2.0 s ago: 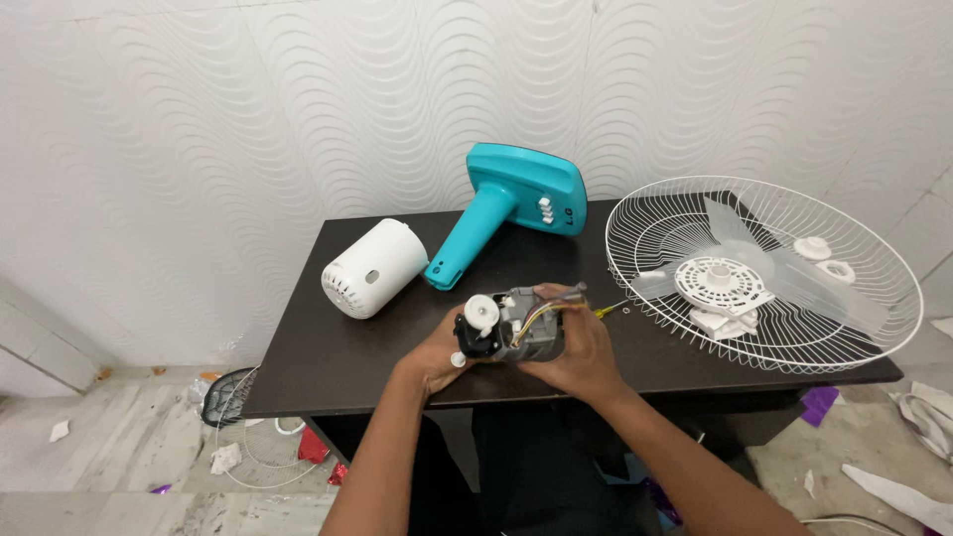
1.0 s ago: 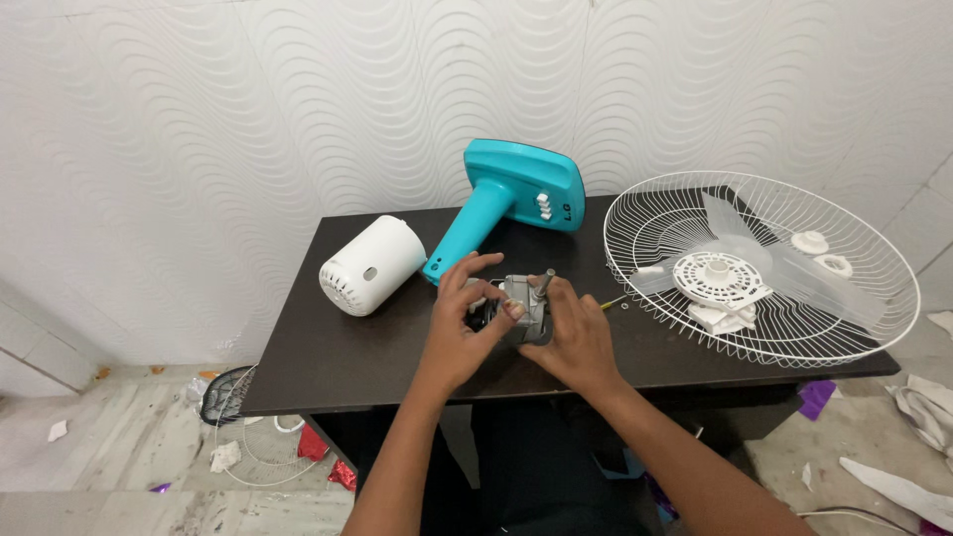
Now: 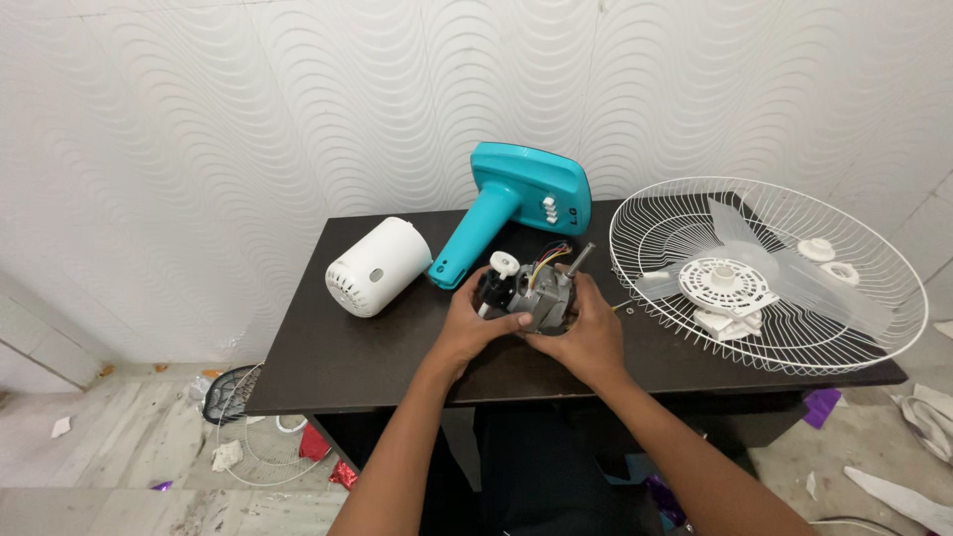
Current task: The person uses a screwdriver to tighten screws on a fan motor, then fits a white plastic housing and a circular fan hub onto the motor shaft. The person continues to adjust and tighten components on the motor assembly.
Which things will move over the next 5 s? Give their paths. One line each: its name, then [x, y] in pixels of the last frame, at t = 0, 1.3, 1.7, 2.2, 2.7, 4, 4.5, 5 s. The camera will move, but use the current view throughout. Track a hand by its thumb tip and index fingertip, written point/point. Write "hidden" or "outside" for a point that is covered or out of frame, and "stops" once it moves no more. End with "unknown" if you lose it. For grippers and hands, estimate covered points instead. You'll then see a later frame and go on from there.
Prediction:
grey metal fan motor: [536, 296] [500, 296] [487, 292] [478, 286] [475, 288] [482, 290] [478, 292] [486, 290]
round white perforated motor cover: [724, 283] [703, 276] [699, 235] [535, 274] [514, 281] [517, 290] [512, 288] [520, 290]
left hand: [530, 322]/[510, 272] [493, 292]/[482, 277] [468, 286]/[476, 279] [454, 283]/[465, 276] [463, 286]/[469, 278] [438, 277]/[489, 278] stops
right hand: [520, 330]/[558, 267] [675, 297]/[716, 265] [668, 259]/[706, 224] [522, 319]/[560, 238] [502, 324]/[532, 247] [538, 335]/[528, 282] [525, 324]/[529, 273] [512, 327]/[529, 275]

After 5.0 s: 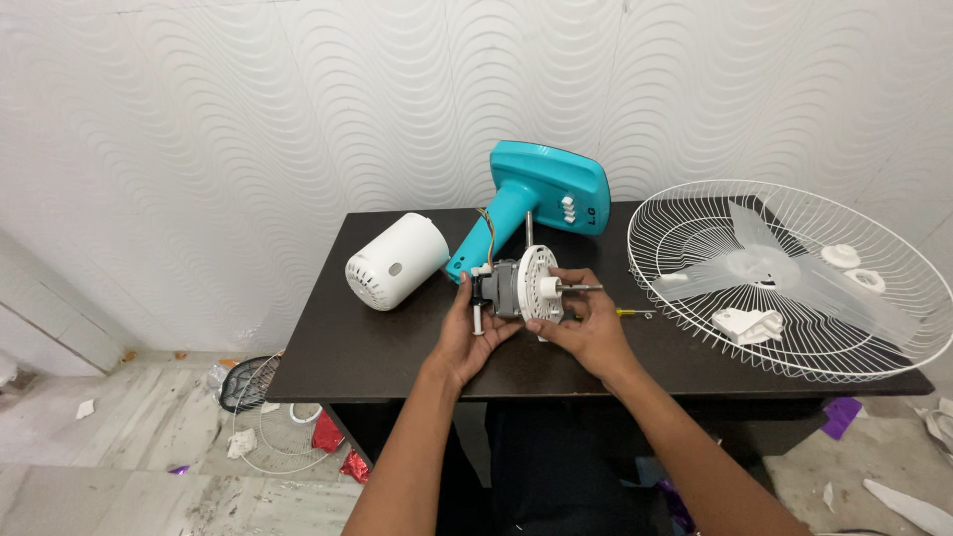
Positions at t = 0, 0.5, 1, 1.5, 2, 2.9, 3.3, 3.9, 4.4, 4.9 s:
grey metal fan motor: [505, 287] [523, 294] [554, 295] [523, 298] [506, 288] [501, 274] [523, 275] [517, 301] [511, 293] [506, 287]
round white perforated motor cover: [541, 287] [564, 300] [591, 300] [564, 296] [550, 275] [532, 259] [520, 275] [514, 298] [508, 295] [503, 288]
left hand: [462, 272]/[508, 277] [473, 271]/[528, 284] [549, 329]/[515, 258] [535, 339]/[516, 281] [485, 295]/[488, 282] [481, 281]/[502, 278] [522, 315]/[459, 233] [535, 345]/[496, 252] [516, 316]/[468, 243] [515, 314]/[463, 243]
right hand: [530, 325]/[549, 274] [537, 319]/[569, 263] [599, 289]/[569, 286] [564, 291]/[547, 286] [549, 316]/[558, 235] [509, 306]/[522, 225] [525, 322]/[515, 239] [521, 331]/[512, 247] [522, 318]/[511, 248] [507, 339]/[506, 250]

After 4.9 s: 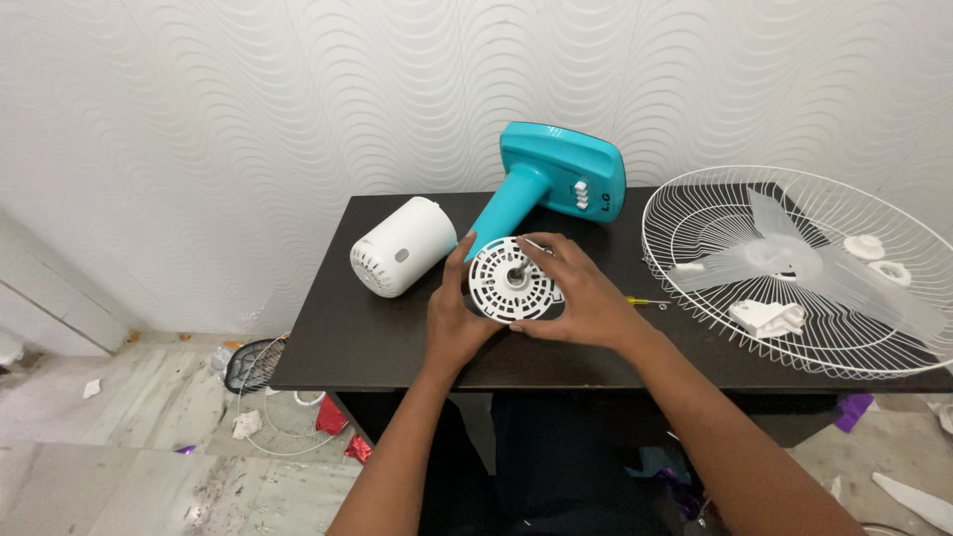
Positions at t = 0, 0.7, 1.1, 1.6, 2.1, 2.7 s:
left hand: [524, 307]/[471, 232] [525, 311]/[485, 235] [523, 312]/[487, 239] [521, 310]/[499, 250] stops
right hand: [516, 333]/[516, 240] [527, 334]/[513, 251] [530, 333]/[515, 249] [527, 332]/[512, 250] [648, 241]/[660, 224] [686, 264]/[672, 253]

